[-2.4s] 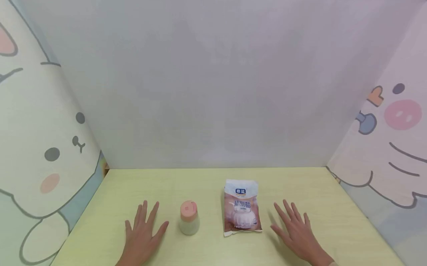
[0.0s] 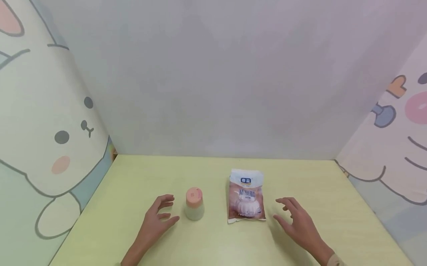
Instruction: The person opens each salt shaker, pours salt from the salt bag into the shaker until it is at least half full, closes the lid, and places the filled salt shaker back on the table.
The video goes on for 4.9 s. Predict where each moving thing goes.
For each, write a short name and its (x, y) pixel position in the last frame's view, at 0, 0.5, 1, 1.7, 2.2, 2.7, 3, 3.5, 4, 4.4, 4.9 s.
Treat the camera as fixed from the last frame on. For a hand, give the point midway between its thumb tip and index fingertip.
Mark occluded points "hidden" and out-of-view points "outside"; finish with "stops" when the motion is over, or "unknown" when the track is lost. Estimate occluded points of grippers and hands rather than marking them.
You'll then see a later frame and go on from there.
left hand: (174, 210) (177, 210) (180, 209) (186, 208) (190, 207) (192, 207) (193, 206) (195, 205) stops
right hand: (278, 212) (273, 211) (265, 209) (254, 209) (244, 208) (233, 207) (224, 208) (216, 206) (206, 204) (196, 203) (190, 201)

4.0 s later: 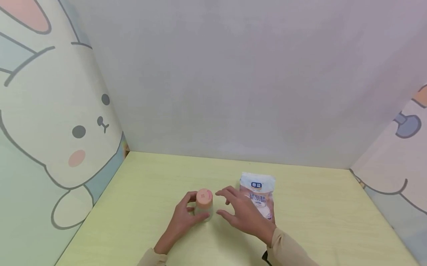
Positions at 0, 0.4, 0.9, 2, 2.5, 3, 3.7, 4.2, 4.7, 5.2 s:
right hand: (216, 206) (205, 205) (199, 203) stops

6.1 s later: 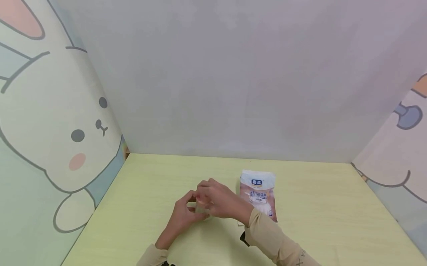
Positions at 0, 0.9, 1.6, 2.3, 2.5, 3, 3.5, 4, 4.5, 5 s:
right hand: (201, 205) (195, 199) (198, 204) (197, 200) (196, 195) (198, 197) (198, 202) (202, 201) (199, 203) (196, 201)

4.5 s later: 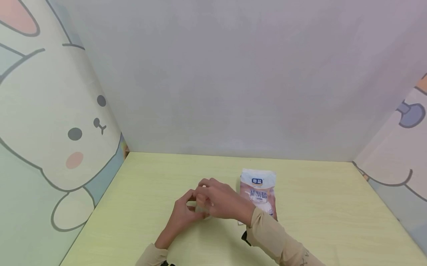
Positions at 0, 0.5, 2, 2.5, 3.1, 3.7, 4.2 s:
pink salt shaker lid: (204, 197) (204, 197) (205, 198) (210, 200) (217, 204) (229, 210) (239, 216)
right hand: (199, 202) (196, 200) (207, 201) (210, 204) (217, 209) (230, 215) (238, 221)

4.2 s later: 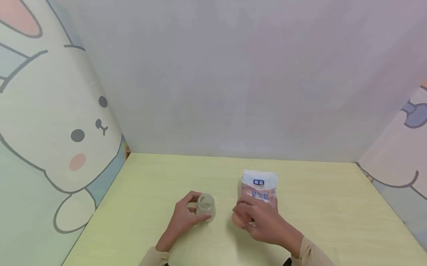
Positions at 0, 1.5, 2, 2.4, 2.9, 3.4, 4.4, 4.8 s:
pink salt shaker lid: (241, 217) (262, 231) (269, 232) (275, 234) (285, 236) (295, 238) (306, 239) (307, 240)
right hand: (240, 223) (257, 238) (265, 240) (270, 239) (279, 240) (291, 241) (300, 239) (301, 241)

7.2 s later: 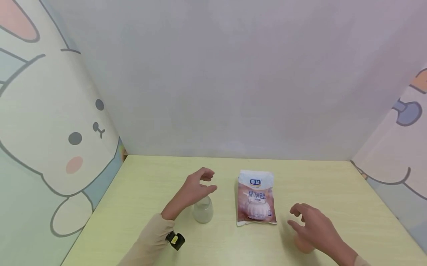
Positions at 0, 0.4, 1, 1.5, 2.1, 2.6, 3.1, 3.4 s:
left hand: (216, 182) (223, 175) (233, 170) (242, 172) (244, 172) (250, 179) (252, 183) (253, 185)
right hand: (292, 222) (286, 220) (279, 218) (279, 220) (274, 223) stops

